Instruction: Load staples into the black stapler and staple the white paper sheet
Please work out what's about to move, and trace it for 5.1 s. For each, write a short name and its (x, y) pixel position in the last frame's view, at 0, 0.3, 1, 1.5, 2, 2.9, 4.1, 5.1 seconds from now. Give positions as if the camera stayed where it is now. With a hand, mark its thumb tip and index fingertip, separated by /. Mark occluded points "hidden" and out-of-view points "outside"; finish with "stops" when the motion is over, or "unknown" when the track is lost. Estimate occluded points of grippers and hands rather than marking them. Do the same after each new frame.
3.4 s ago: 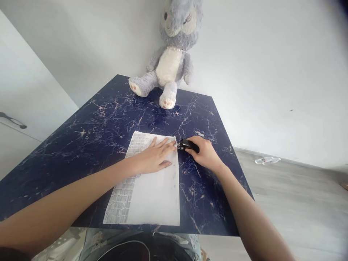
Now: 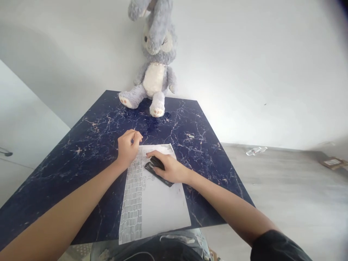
black stapler: (158, 170) (178, 163) (201, 163) (138, 153) (123, 154) (165, 158) (181, 140) (180, 142)
white paper sheet: (154, 190) (172, 180) (191, 176) (128, 168) (117, 171) (159, 179) (150, 176) (150, 176)
left hand: (138, 134)/(140, 143) (142, 136)/(143, 144) (139, 132)/(127, 142) (88, 120)/(81, 133) (83, 119)/(81, 133) (146, 145)/(150, 138) (149, 151)/(155, 139) (159, 160)/(166, 146)
right hand: (157, 170)/(146, 159) (180, 165)/(168, 157) (187, 147)/(183, 139) (126, 141)/(125, 133) (127, 164)/(122, 149) (167, 164)/(163, 159) (181, 143)/(180, 136) (180, 144)/(181, 137)

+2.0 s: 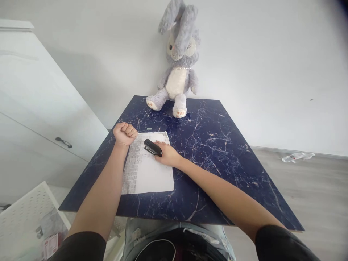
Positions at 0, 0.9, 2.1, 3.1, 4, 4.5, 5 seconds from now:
black stapler: (153, 149) (190, 154) (204, 139) (204, 140) (189, 157) stops
white paper sheet: (148, 163) (185, 173) (175, 170) stops
left hand: (124, 119)/(121, 131) (171, 142)/(174, 136) (174, 147)/(178, 137) (184, 157)/(190, 144) (170, 131)/(161, 139) (167, 159)/(179, 141) (166, 147)/(180, 141)
right hand: (156, 158)/(151, 144) (192, 161)/(188, 156) (204, 142)/(204, 135) (205, 142)/(205, 135) (200, 155)/(190, 148) (202, 160)/(189, 152) (202, 158)/(189, 151)

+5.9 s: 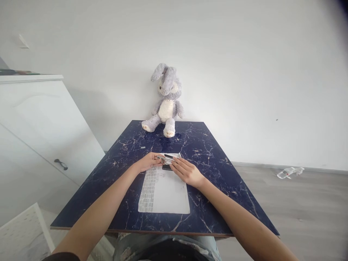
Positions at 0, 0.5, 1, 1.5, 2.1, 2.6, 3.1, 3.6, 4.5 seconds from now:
black stapler: (170, 162) (176, 164) (174, 171) (172, 174) (172, 171) (172, 171) (172, 171) (172, 171) (176, 167)
strip of staples: (142, 147) (142, 147) (142, 147) hidden hidden hidden (153, 153) (156, 154) (163, 164)
strip of staples: hidden (141, 152) hidden hidden (205, 152) (202, 152) (199, 151) (196, 151) (196, 151)
left hand: (163, 161)/(166, 159) (143, 151)/(144, 150) (169, 172)/(165, 161) (172, 172)/(166, 163) (145, 151)/(148, 147) (144, 150)/(147, 150) (156, 154)/(155, 151) (157, 153)/(159, 154) (165, 166)/(167, 164)
right hand: (177, 171)/(169, 168) (178, 169)/(177, 162) (172, 178)/(172, 161) (174, 174)/(168, 169) (208, 155)/(203, 151) (206, 157)/(199, 152) (200, 152)/(194, 148) (174, 174)/(171, 169) (178, 170)/(175, 165)

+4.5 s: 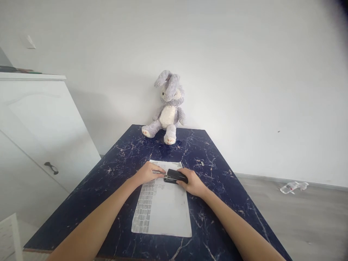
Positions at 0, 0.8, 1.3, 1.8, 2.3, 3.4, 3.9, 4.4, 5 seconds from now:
black stapler: (176, 177) (176, 177) (177, 180) (195, 165) (194, 172) (195, 176) (197, 175) (193, 177) (193, 176)
left hand: (165, 177)/(167, 174) (165, 180)/(167, 179) (166, 181)/(168, 171) (175, 187)/(177, 169) (180, 193)/(184, 179) (178, 190)/(182, 181) (179, 187)/(182, 180) (180, 187)/(185, 179) (181, 188)/(188, 178)
right hand: (179, 182)/(176, 175) (179, 182)/(176, 175) (178, 184)/(177, 178) (195, 166)/(195, 162) (194, 175)/(192, 170) (196, 175)/(191, 169) (186, 181)/(181, 183) (190, 176)/(183, 179) (190, 173)/(185, 168)

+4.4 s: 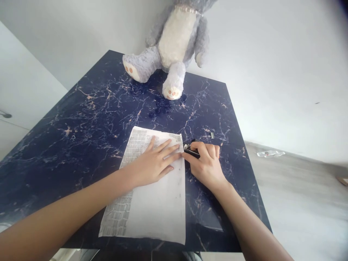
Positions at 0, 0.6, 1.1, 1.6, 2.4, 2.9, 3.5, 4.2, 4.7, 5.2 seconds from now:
black stapler: (194, 149) (194, 149) (192, 150) (190, 149) (190, 151) (202, 146) (203, 142) (201, 141) (201, 141) (205, 145)
left hand: (175, 167)/(183, 156) (176, 168)/(190, 156) (179, 173)/(188, 158) (184, 177)/(189, 157) (183, 176)/(185, 158) (183, 175)/(183, 153) (179, 167)/(183, 152) (178, 167)/(187, 153) (179, 165)/(186, 148) (180, 166)/(186, 148)
right hand: (192, 155)/(182, 156) (194, 152)/(189, 143) (191, 152)/(184, 143) (189, 150)/(184, 141) (186, 152)/(179, 145) (203, 144)/(201, 134) (201, 146)/(204, 142) (199, 144)/(203, 142) (199, 144)/(204, 141) (203, 146)/(208, 143)

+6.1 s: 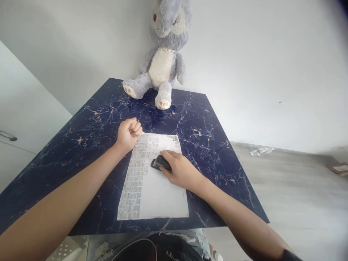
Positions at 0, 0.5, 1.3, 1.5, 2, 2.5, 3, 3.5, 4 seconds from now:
black stapler: (162, 164) (181, 163) (191, 160) (192, 164) (192, 164) (192, 164) (168, 155) (140, 148) (128, 150)
white paper sheet: (154, 176) (172, 174) (179, 171) (175, 171) (175, 171) (175, 171) (149, 168) (120, 160) (109, 160)
strip of staples: (199, 133) (199, 133) (199, 133) (195, 132) (184, 129) (173, 126) (160, 123) (141, 120) (115, 114)
left hand: (138, 120)/(128, 130) (139, 121)/(129, 131) (149, 124)/(139, 137) (167, 146)/(170, 141) (168, 158)/(172, 142) (166, 158)/(171, 142) (142, 153)/(151, 136) (111, 148)/(121, 129) (99, 114)/(87, 127)
right hand: (163, 167)/(160, 161) (187, 168)/(178, 158) (190, 166)/(186, 149) (199, 140)/(196, 137) (194, 133)/(192, 131) (179, 131)/(176, 125) (149, 135)/(151, 124) (119, 126)/(121, 119) (147, 110)/(139, 120)

